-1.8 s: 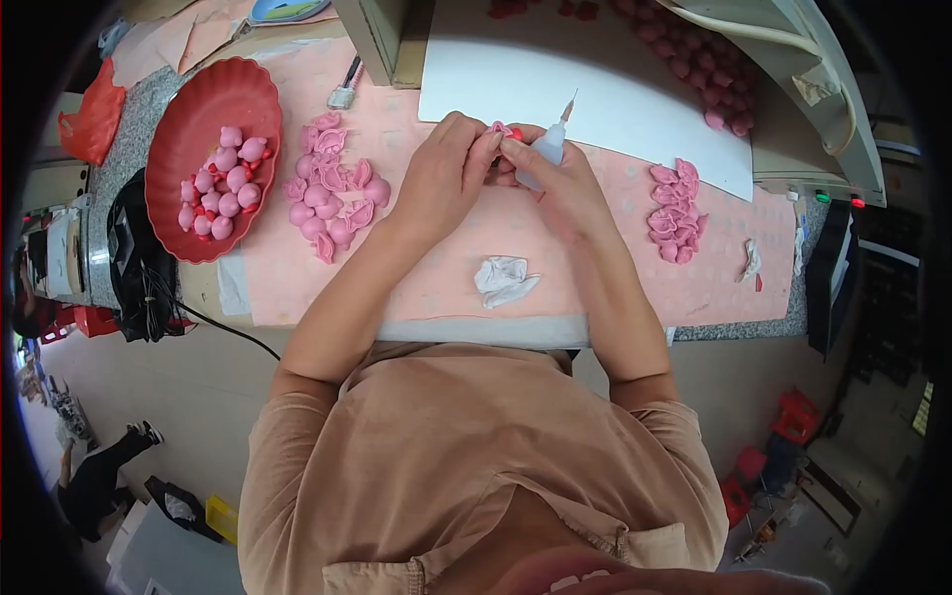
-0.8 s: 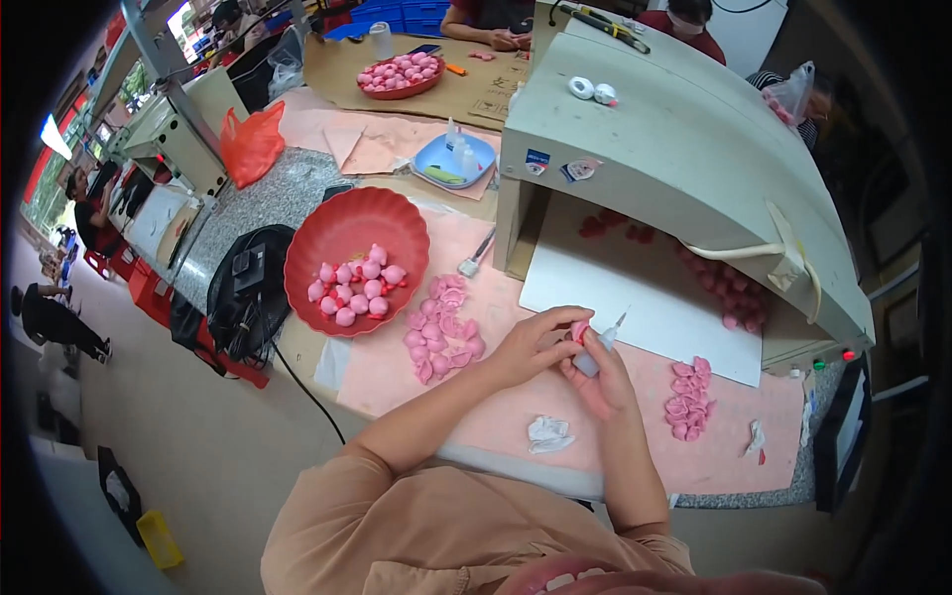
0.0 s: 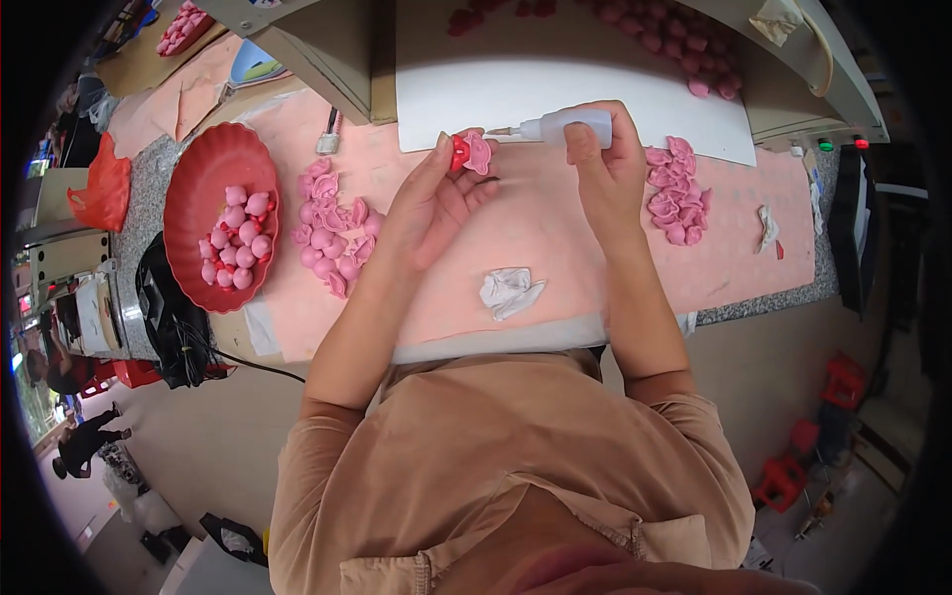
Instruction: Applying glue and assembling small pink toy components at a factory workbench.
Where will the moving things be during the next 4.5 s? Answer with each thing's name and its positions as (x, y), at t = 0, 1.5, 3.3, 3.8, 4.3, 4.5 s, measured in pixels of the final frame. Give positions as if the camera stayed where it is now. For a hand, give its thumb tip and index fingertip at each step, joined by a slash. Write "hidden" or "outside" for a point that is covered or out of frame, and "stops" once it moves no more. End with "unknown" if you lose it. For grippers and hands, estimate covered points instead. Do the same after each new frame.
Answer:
left hand: (435, 137)/(476, 134) (445, 141)/(485, 148) (475, 160)/(464, 115) stops
right hand: (563, 124)/(569, 122) (542, 133)/(562, 129) (540, 138)/(562, 132) (547, 136)/(569, 129) (542, 136)/(565, 131) (539, 138)/(565, 130)

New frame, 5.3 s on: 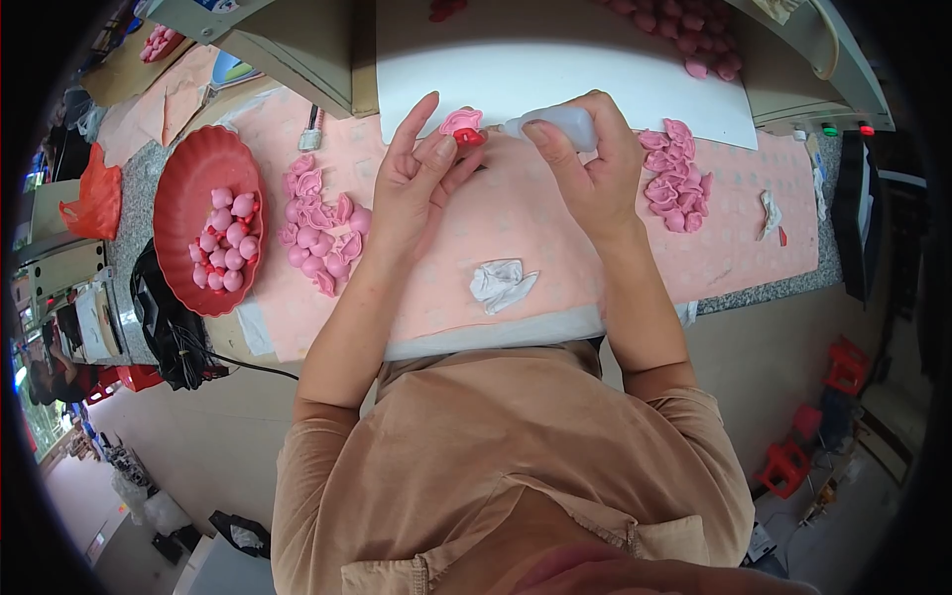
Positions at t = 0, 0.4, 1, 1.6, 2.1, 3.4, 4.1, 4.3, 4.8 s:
glue bottle with needle tip: (553, 128) (562, 123) (546, 131) (711, 163) (616, 173) (563, 176) (496, 151) (475, 152) (483, 155)
pink toy body with red feet: (463, 126) (464, 128) (464, 130) (447, 125) (455, 127) (501, 162) (437, 143) (418, 143) (427, 149)
pink toy half shell: hidden hidden hidden (679, 134) (561, 178) (509, 155) (438, 136) (418, 136) (427, 142)
left hand: (447, 139)/(435, 99) (441, 135)/(439, 99) (440, 137)/(437, 100) (413, 128)/(442, 108) (421, 129)/(450, 106) (476, 156)/(507, 140) (411, 160)/(414, 119) (389, 162)/(391, 124) (397, 168)/(399, 139)
right hand: (523, 131)/(553, 124) (537, 121)/(562, 117) (514, 135)/(542, 127) (682, 145)/(695, 145) (583, 174)/(585, 163) (514, 180)/(505, 138) (456, 152)/(451, 117) (447, 149)/(439, 110) (459, 151)/(453, 126)

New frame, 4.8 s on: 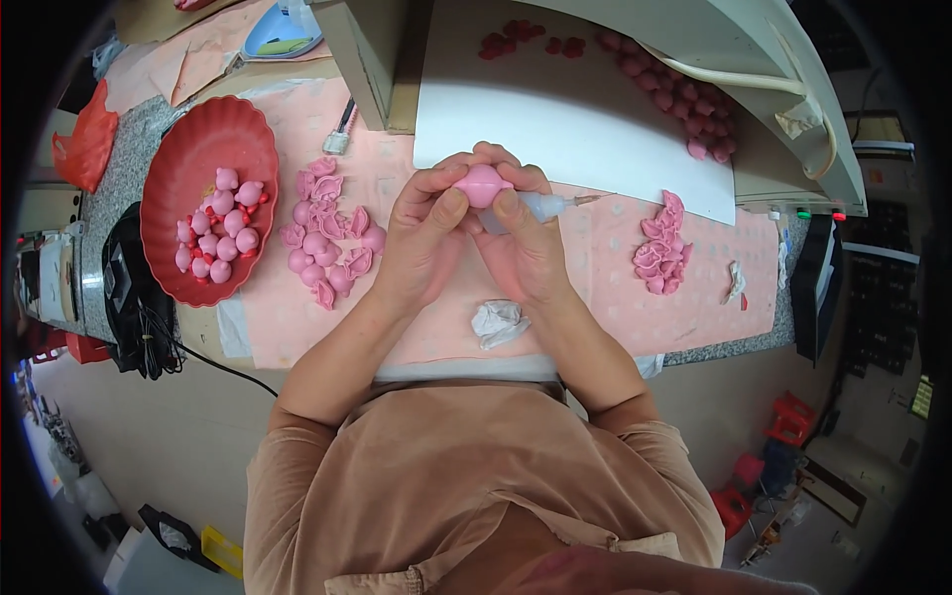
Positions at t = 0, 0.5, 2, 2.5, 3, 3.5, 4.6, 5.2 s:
glue bottle with needle tip: (533, 208) (535, 209) (529, 210) (528, 211) (519, 191) (530, 193) (542, 185) (536, 184)
pink toy body with red feet: (480, 189) (481, 189) (478, 186) (478, 187) (470, 156) (488, 169) (481, 179) (477, 183)
pink toy half shell: (482, 183) (482, 184) (482, 182) (482, 182) (481, 158) (496, 174) (490, 175) (486, 178)
left hand: (446, 200)/(454, 172) (444, 200)/(453, 175) (452, 194)/(456, 174) (449, 193)/(454, 172) (471, 179)/(459, 145) (478, 189)/(472, 162) (463, 179)/(472, 165) (462, 185)/(466, 177)
right hand: (512, 199)/(511, 174) (508, 198)/(508, 177) (470, 206)/(481, 168) (468, 204)/(479, 168) (496, 165)/(485, 147) (492, 182)/(490, 151) (503, 181)/(486, 161) (495, 185)/(481, 168)

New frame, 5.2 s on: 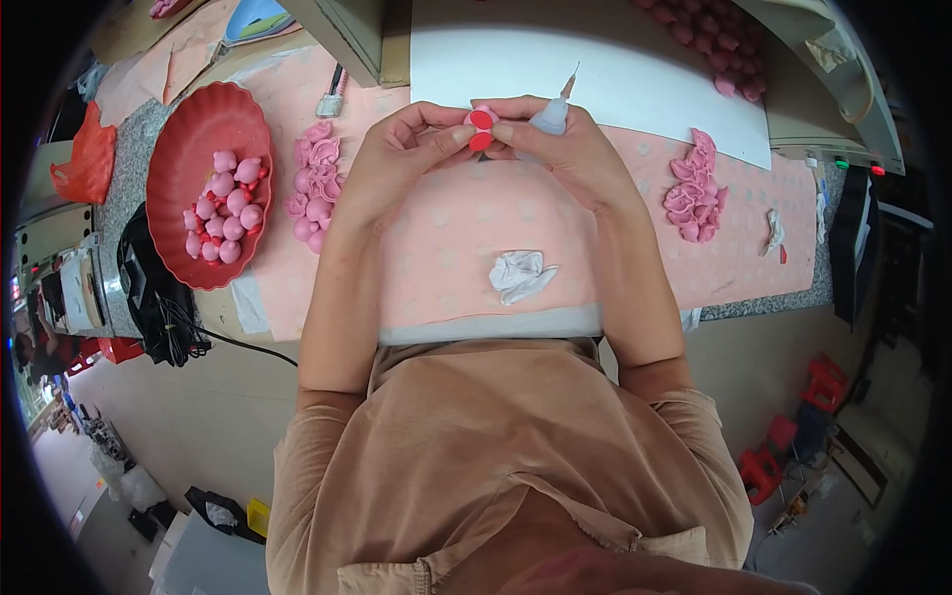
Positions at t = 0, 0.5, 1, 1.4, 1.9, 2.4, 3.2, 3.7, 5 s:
glue bottle with needle tip: (546, 122) (546, 122) (546, 121) (548, 115) (550, 116) (548, 115) (547, 114) (549, 116) (564, 112)
pink toy body with red feet: (480, 126) (482, 127) (480, 126) (476, 111) (479, 112) (477, 114) (476, 114) (478, 116) (492, 111)
left hand: (464, 129)/(468, 121) (463, 128)/(468, 122) (461, 127)/(469, 122) (452, 113)/(467, 103) (461, 123)/(470, 108) (462, 124)/(470, 110) (461, 125)/(469, 111) (463, 126)/(471, 112) (480, 122)/(483, 113)
right hand: (500, 126)/(484, 110) (498, 126)/(483, 114) (500, 122)/(482, 112) (500, 112)/(488, 94) (503, 116)/(490, 103) (501, 117)/(488, 107) (502, 115)/(488, 108) (503, 115)/(489, 108) (512, 108)/(500, 98)

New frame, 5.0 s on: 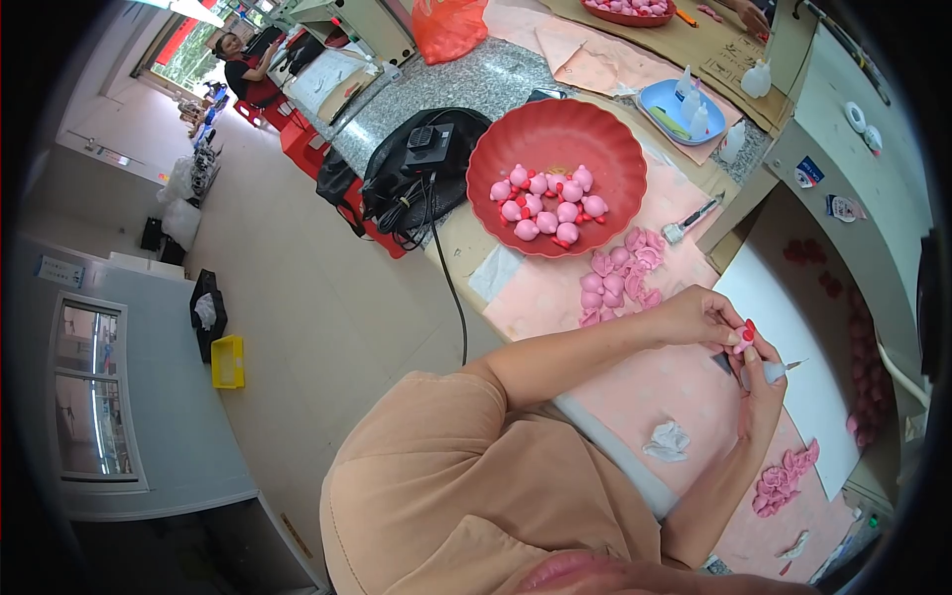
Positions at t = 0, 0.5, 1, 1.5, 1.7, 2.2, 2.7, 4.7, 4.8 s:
pink toy body with red feet: (744, 336) (742, 336) (743, 336) (743, 336) (744, 335) (748, 338) (742, 310) (743, 323) (746, 318)
pink toy half shell: (742, 344) (742, 344) (743, 343) (743, 344) (743, 343) (747, 344) (747, 313) stops

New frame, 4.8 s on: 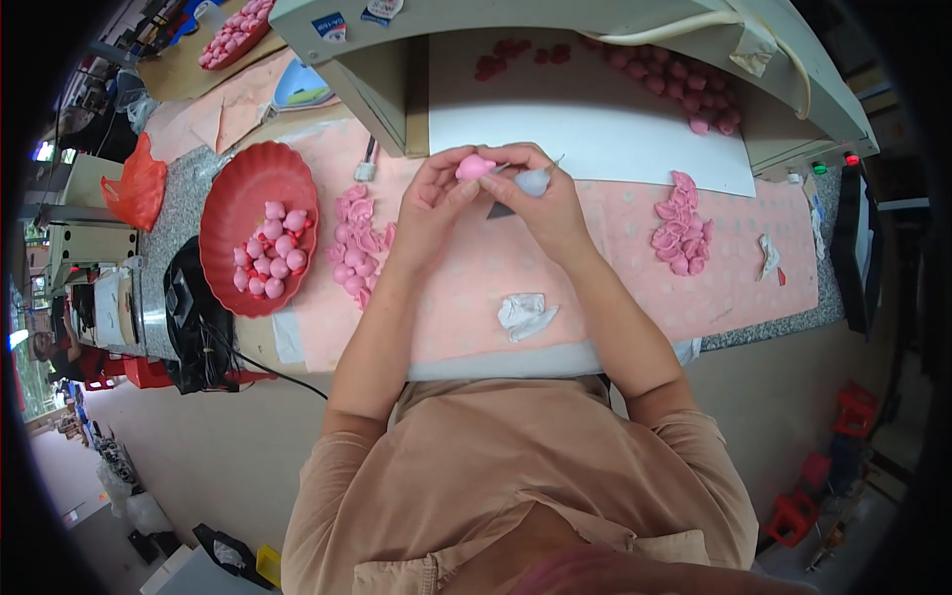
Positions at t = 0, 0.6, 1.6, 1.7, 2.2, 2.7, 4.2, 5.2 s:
glue bottle with needle tip: (531, 181) (562, 183) (510, 62) (512, 68) (544, 172) (521, 187) (515, 197) (554, 167)
pink toy body with red feet: (473, 168) (443, 169) (272, 234) stops
pink toy half shell: (474, 165) (449, 167) (272, 234) stops
pink toy half shell: hidden hidden (390, 247) (393, 245) (469, 174) (466, 183) (461, 167) (484, 192)
red toy feet piece: hidden hidden (488, 72) (481, 73) (505, 165) (481, 182) (472, 179) (468, 196)
left hand: (473, 184)/(469, 150) (448, 188)/(435, 159) (398, 263)/(392, 238) (399, 256)/(393, 237) (470, 188)/(476, 175) (468, 186)/(472, 166) (454, 178)/(455, 150) (450, 180)/(487, 179)
right hand: (489, 180)/(487, 156) (550, 147)/(527, 148) (505, 69)/(491, 60) (501, 72)/(488, 62) (507, 167)/(505, 154) (487, 191)/(486, 178) (498, 174)/(480, 185) (548, 163)/(556, 161)

